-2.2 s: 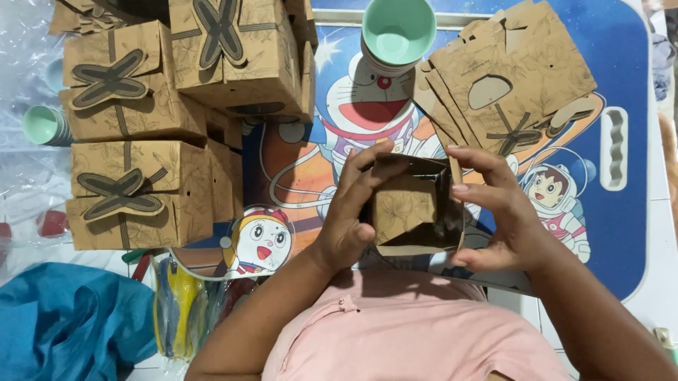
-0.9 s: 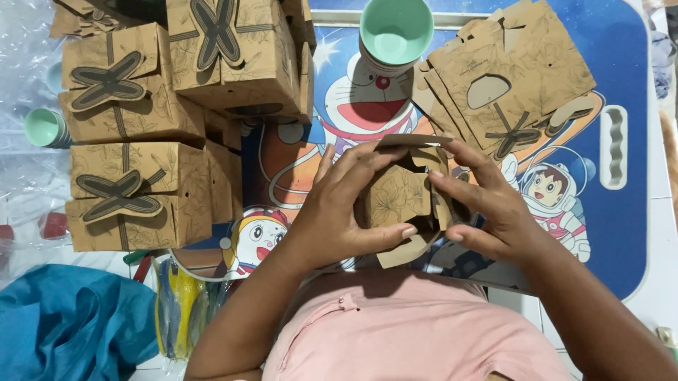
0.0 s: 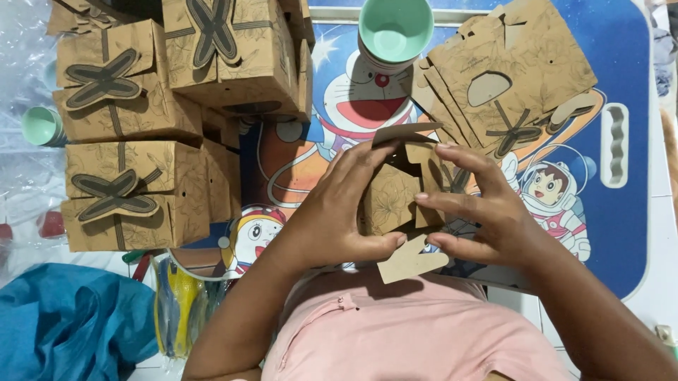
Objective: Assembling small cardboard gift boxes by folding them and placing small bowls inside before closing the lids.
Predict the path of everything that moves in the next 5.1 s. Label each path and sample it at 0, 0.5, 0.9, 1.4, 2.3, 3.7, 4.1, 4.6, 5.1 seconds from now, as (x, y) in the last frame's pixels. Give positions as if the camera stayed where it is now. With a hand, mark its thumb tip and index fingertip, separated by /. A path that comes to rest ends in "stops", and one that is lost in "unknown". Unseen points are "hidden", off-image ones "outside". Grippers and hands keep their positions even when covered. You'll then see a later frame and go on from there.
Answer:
brown cardboard gift box: (406, 196) (404, 194) (405, 191) (410, 195) (431, 214) (395, 164) (405, 182) (408, 173) (410, 173)
left hand: (402, 240)/(394, 150) (400, 224)/(392, 152) (398, 223)/(387, 147) (409, 231)/(395, 149) (433, 251)/(421, 184) (420, 217)/(354, 151) (405, 237)/(375, 178) (409, 219)/(394, 149) (416, 225)/(408, 165)
right hand: (430, 235)/(420, 200) (421, 227)/(415, 198) (429, 226)/(420, 213) (427, 238)/(426, 210) (451, 189)/(469, 166) (453, 201)/(453, 143) (451, 224)/(452, 136) (452, 184)/(449, 152) (467, 183)/(444, 166)

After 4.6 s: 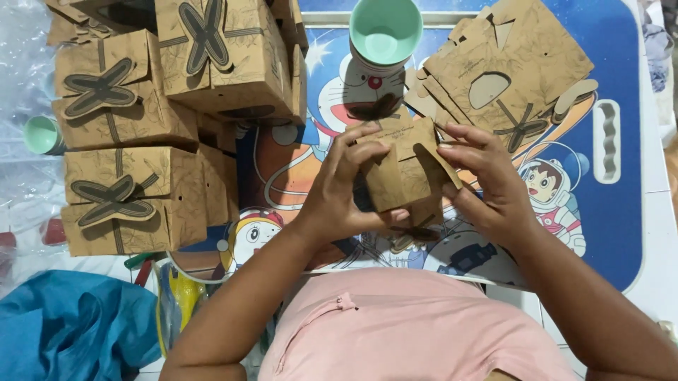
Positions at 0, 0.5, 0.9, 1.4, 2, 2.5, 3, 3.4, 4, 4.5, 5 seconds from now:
left hand: (405, 217)/(387, 149) (412, 223)/(402, 164) (411, 216)/(400, 160) (412, 218)/(400, 161) (405, 213)/(383, 142) (406, 215)/(389, 148) (411, 222)/(398, 158) (411, 221)/(395, 152) (408, 220)/(393, 149) stops
right hand: (447, 182)/(442, 151) (461, 180)/(438, 165) (462, 180)/(441, 170) (432, 189)/(419, 161) (429, 209)/(433, 166) (441, 184)/(443, 168) (442, 185)/(441, 170) (452, 176)/(445, 170) (452, 175)/(450, 163) (447, 177)/(442, 169) (433, 187)/(433, 172)

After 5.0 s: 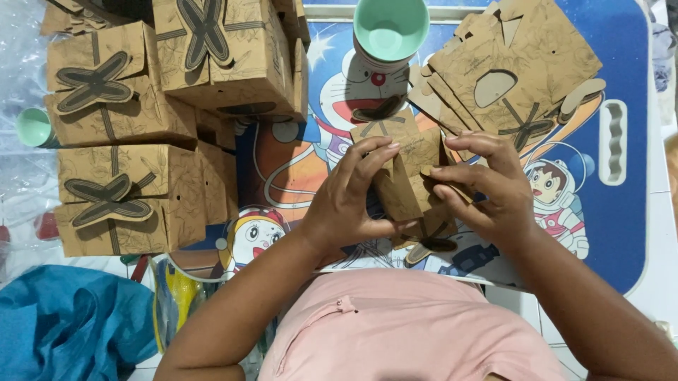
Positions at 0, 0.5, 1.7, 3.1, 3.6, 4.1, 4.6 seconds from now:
brown cardboard gift box: (409, 177) (421, 180) (405, 177) (408, 179) (414, 179) (422, 192) (423, 197)
left hand: (415, 222)/(400, 144) (420, 248)/(393, 148) (418, 214)/(390, 154) (421, 224)/(392, 162) (418, 229)/(394, 153) (414, 239)/(409, 176) (419, 240)/(408, 178)
right hand: (437, 187)/(437, 172) (471, 154)/(463, 147) (417, 210)/(435, 208) (425, 187)/(440, 177) (422, 190)/(467, 121) (451, 170)/(437, 170) (438, 195)/(434, 180)

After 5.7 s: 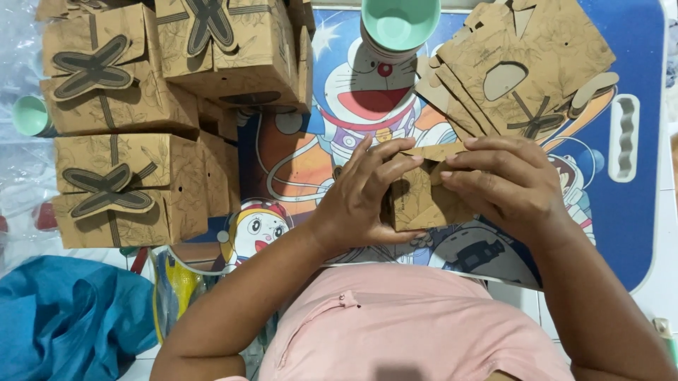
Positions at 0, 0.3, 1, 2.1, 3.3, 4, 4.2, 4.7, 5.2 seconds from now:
brown cardboard gift box: (429, 188) (428, 189) (429, 188) (422, 166) (420, 134) (413, 155) (411, 154) (412, 142) (416, 149)
left hand: (423, 237)/(418, 162) (422, 237)/(421, 159) (423, 235)/(421, 158) (418, 214)/(407, 144) (379, 159)/(359, 110) (409, 193)/(380, 111) (383, 172)/(356, 107) (349, 150)/(336, 108) (362, 144)/(358, 117)
right hand: (450, 185)/(449, 178) (443, 189)/(450, 179) (451, 196)/(437, 175) (497, 164)/(484, 107) (473, 157)/(467, 116) (429, 208)/(453, 117) (435, 199)/(461, 111) (481, 160)/(488, 98) (467, 165)/(470, 106)

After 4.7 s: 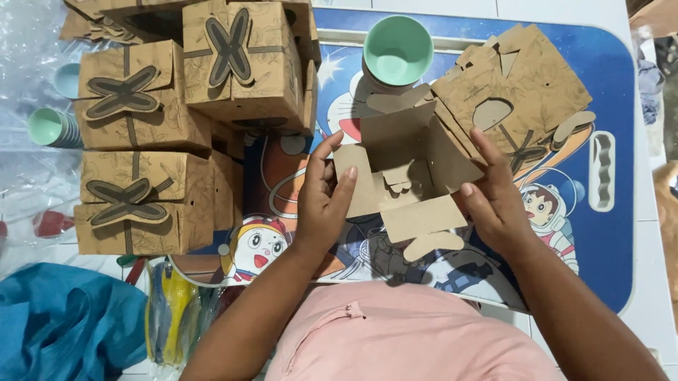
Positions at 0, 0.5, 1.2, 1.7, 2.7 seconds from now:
brown cardboard gift box: (405, 169) (408, 175) (412, 192) (415, 198) (418, 196)
left hand: (346, 174)/(336, 135) (359, 169)/(356, 144) (358, 180)/(379, 169) (368, 193)/(379, 181) (372, 191)/(378, 182)
right hand: (467, 188)/(473, 133) (455, 192)/(458, 138) (458, 184)/(470, 147) (434, 219)/(401, 198) (422, 95)/(432, 22)

